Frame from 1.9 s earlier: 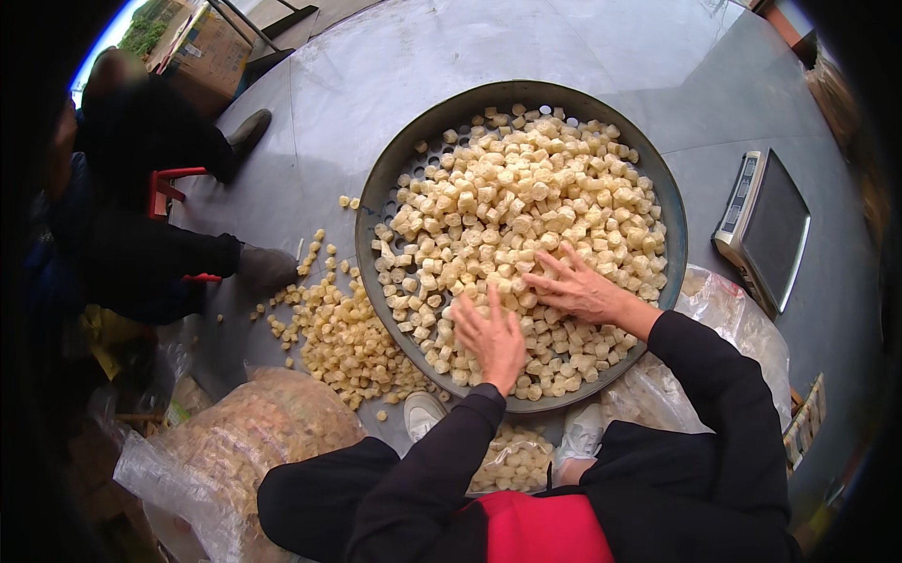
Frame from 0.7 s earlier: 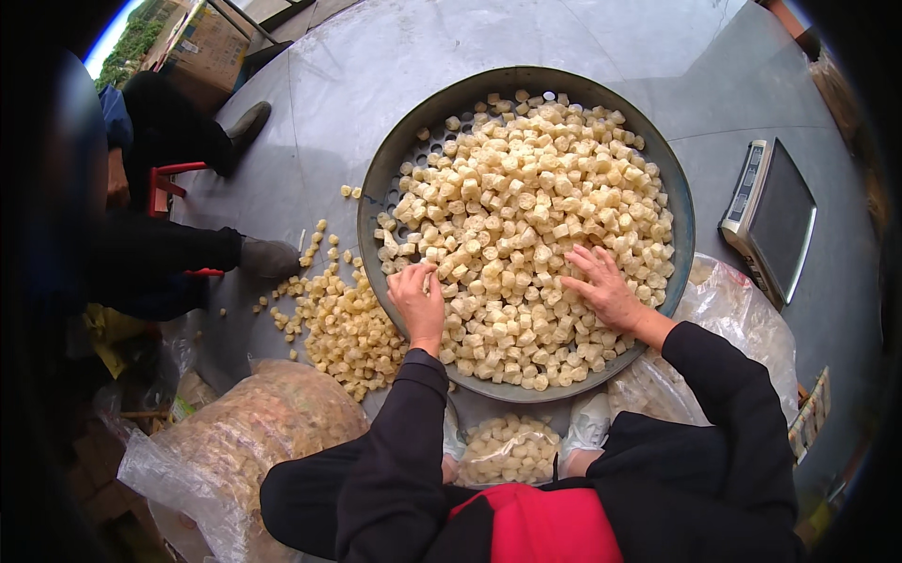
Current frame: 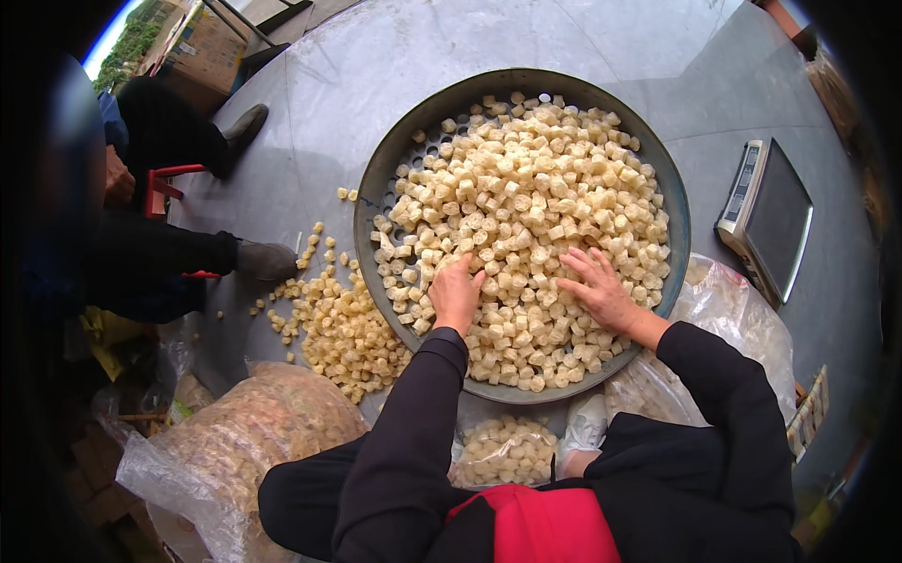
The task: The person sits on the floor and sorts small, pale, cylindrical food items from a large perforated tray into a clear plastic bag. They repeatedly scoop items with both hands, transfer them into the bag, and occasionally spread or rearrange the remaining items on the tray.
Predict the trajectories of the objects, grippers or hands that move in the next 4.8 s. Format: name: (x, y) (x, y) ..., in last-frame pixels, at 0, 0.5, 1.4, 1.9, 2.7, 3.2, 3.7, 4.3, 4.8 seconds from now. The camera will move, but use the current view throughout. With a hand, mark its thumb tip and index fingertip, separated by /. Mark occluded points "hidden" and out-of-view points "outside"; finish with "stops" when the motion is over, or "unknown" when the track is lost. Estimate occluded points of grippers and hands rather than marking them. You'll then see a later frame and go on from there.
left hand: (478, 272)/(468, 259) (353, 293)/(350, 296) (549, 326)/(549, 285) (463, 299)/(457, 293) (470, 293)/(462, 287) (455, 289)/(454, 287) (469, 296)/(460, 287) (477, 289)/(482, 279) (519, 305)/(505, 304)

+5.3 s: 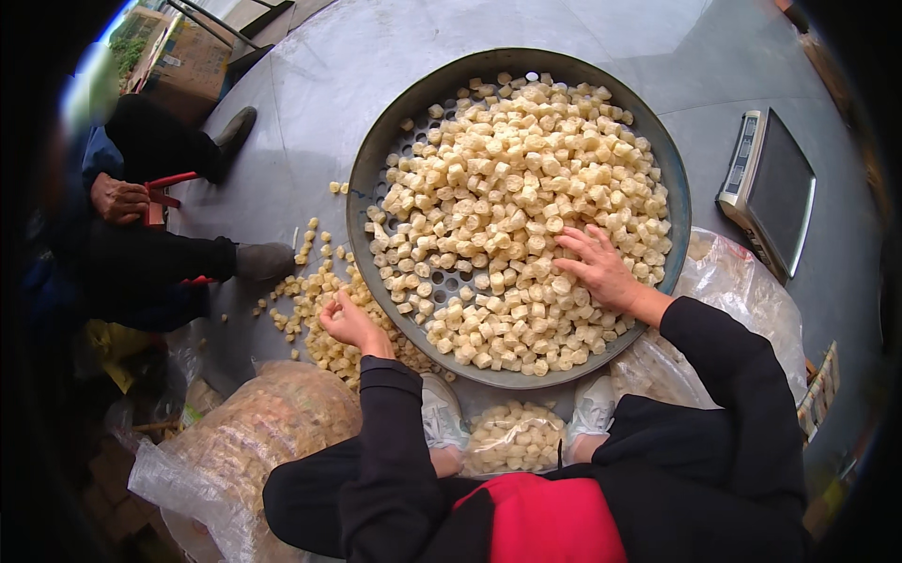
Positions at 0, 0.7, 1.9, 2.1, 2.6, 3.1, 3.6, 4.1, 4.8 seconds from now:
left hand: (342, 291)/(335, 298) (459, 261)/(434, 234) (472, 280)/(457, 265) (440, 291)/(420, 277) (480, 302)/(473, 290) (528, 312)/(543, 335) (335, 301)/(333, 299) (432, 268)/(425, 248) (473, 299)/(456, 272)
right hand: (582, 270)/(562, 263) (585, 270)/(563, 261) (550, 308)/(535, 311) (564, 260)/(531, 257) (553, 342)/(551, 337) (544, 349)/(542, 323) (565, 328)/(550, 306) (548, 337)/(542, 316) (620, 229)/(630, 190)

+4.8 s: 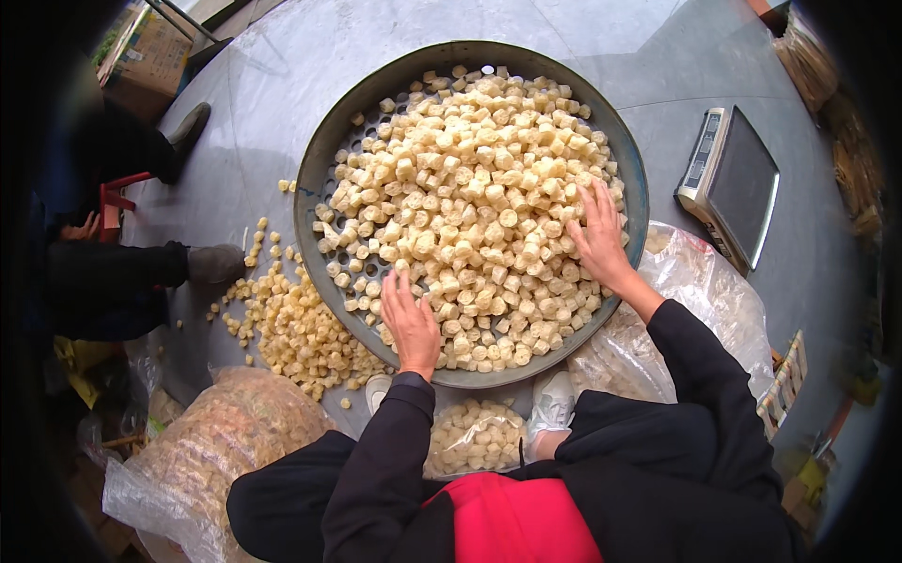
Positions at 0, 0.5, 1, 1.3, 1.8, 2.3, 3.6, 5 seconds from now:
left hand: (422, 299)/(403, 271) (474, 311)/(469, 292) (481, 297)/(483, 286) (374, 260)/(368, 252) (314, 289)/(284, 294) (338, 304)/(304, 281) (311, 283)/(304, 261) (348, 297)/(332, 283)
right hand: (572, 223)/(582, 184) (570, 225)/(579, 187) (567, 225)/(578, 187) (568, 224)/(579, 188) (555, 242)/(559, 215) (487, 345)/(454, 327) (562, 369)/(555, 363) (528, 375)/(517, 342)

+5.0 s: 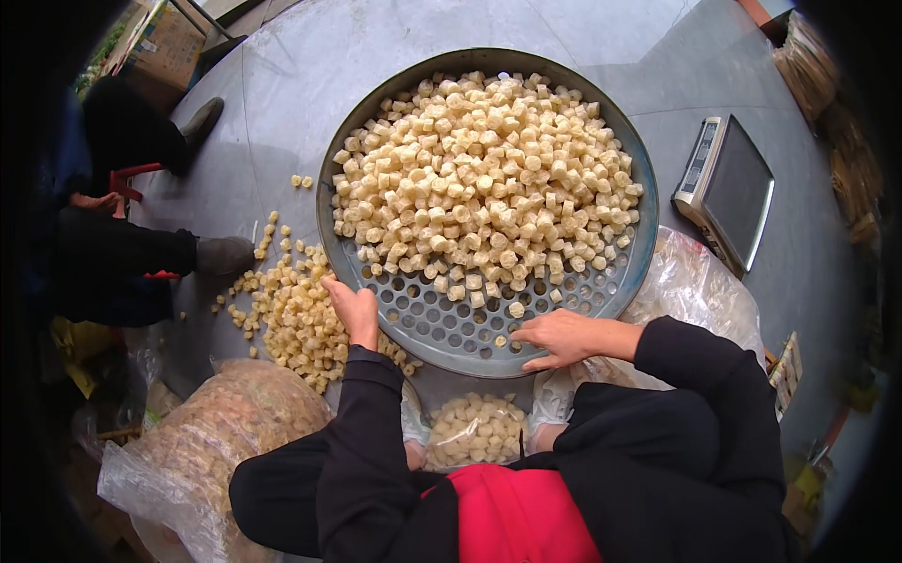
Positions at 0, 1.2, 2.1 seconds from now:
left hand: (356, 292)/(341, 278) (349, 294)/(330, 278) (381, 294)/(367, 268)
right hand: (529, 369)/(518, 338) (550, 317)/(540, 308) (534, 192)/(530, 157)

